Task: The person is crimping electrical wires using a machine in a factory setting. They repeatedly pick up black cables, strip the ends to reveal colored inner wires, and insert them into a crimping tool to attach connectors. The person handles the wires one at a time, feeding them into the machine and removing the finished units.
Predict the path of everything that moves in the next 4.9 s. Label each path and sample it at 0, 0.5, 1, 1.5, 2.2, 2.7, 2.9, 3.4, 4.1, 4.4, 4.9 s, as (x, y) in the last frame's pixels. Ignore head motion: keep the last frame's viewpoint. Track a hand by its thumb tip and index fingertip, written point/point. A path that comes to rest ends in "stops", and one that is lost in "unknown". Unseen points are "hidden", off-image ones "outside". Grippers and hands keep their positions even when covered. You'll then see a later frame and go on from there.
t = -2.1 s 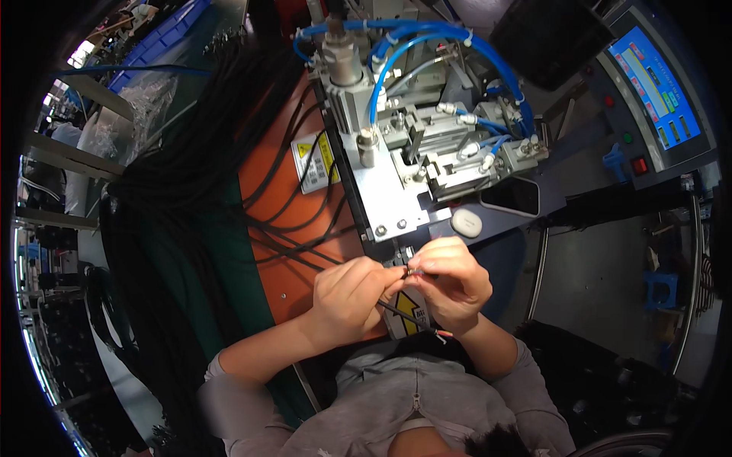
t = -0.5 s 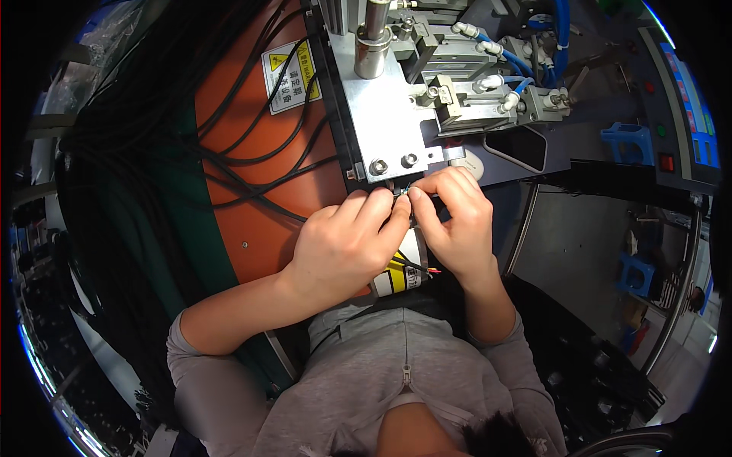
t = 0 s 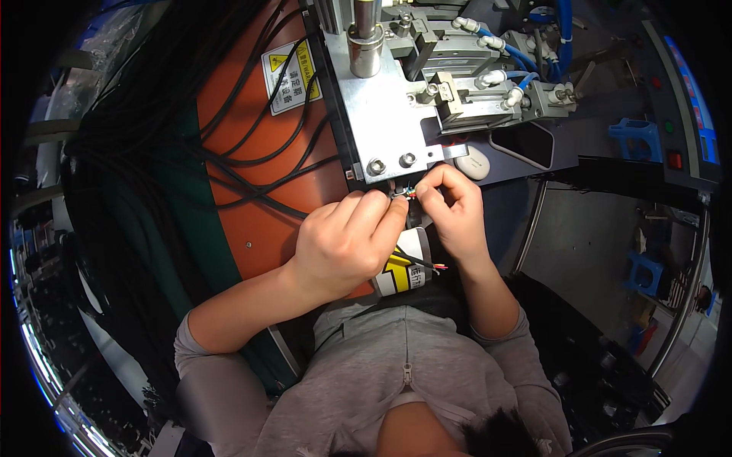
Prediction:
black cable with stripped end: (281, 210) (271, 204) (258, 212) (249, 219) (254, 238) (260, 236) (262, 240) (260, 241) (258, 234) (249, 233) (298, 154)
left hand: (384, 218)/(399, 199) (375, 218)/(393, 195) (370, 223)/(368, 201) (388, 235)/(386, 218) (381, 226)/(389, 212) (381, 239)/(409, 213) (381, 231)/(407, 202) (383, 216)/(407, 198) (384, 213)/(399, 195) (360, 217)/(368, 197) (112, 155)/(105, 167)
right hand: (417, 191)/(421, 194) (419, 187)/(420, 180) (430, 292)/(424, 272) (406, 239)/(423, 215) (411, 211)/(426, 207) (428, 205)/(426, 197) (423, 192)/(424, 186) (421, 191)/(425, 192) (418, 184)/(419, 188) (466, 172)/(460, 173) (266, 280)/(248, 256)

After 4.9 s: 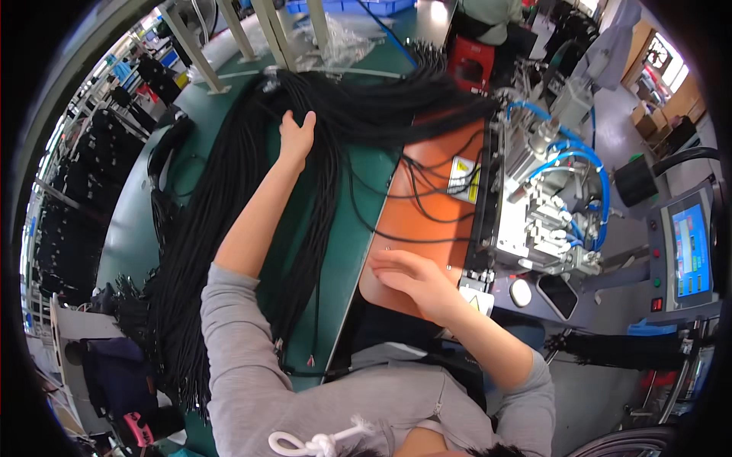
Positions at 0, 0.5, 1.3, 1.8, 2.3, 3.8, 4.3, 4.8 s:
bundle of black cables with colored wire ends: (318, 223) (337, 179) (403, 186) (412, 186) (418, 201) (415, 211) (407, 219) (401, 225)
black cable with stripped end: hidden hidden hidden hidden hidden (434, 226) (425, 232) (418, 237)
left hand: (311, 112)/(288, 112) (344, 83)/(340, 96) (347, 80)/(320, 88) (447, 280)/(485, 259) (468, 286)/(498, 267) (476, 295)/(483, 285) (471, 296)/(492, 287) (474, 287)/(495, 283)
right hand: (384, 277)/(376, 257) (327, 171)/(328, 168) (450, 267)/(442, 276) (506, 275)/(460, 277) (482, 304)/(492, 283) (492, 288)/(501, 288) (499, 296)/(502, 292) (499, 286)/(502, 290)

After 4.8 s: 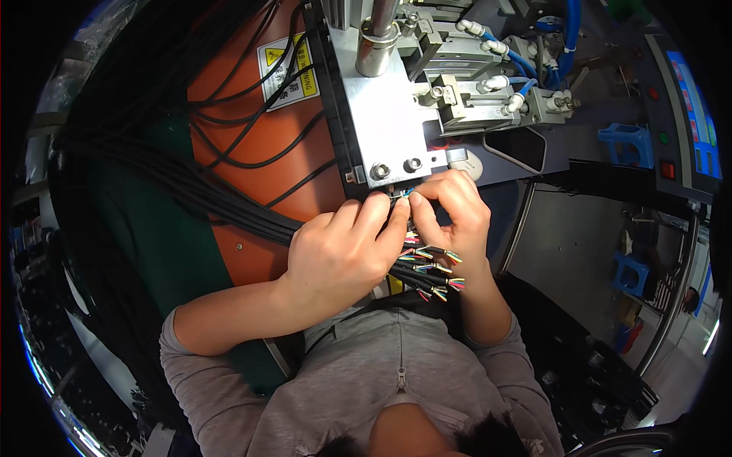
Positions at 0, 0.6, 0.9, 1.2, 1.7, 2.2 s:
bundle of black cables with colored wire ends: (231, 207) (228, 199) (225, 200) (226, 192) stops
black cable with stripped end: hidden hidden hidden (292, 188) (278, 196) (277, 203)
left hand: (376, 220)/(404, 200) (369, 220)/(383, 199) (361, 223)/(368, 205) (385, 239)/(406, 213) (379, 233)/(392, 208) (385, 227)/(385, 215)
right hand: (415, 194)/(422, 198) (408, 187)/(413, 189) (399, 235)/(398, 218) (417, 242)/(431, 222) (400, 231)/(440, 204) (409, 209)/(415, 199)

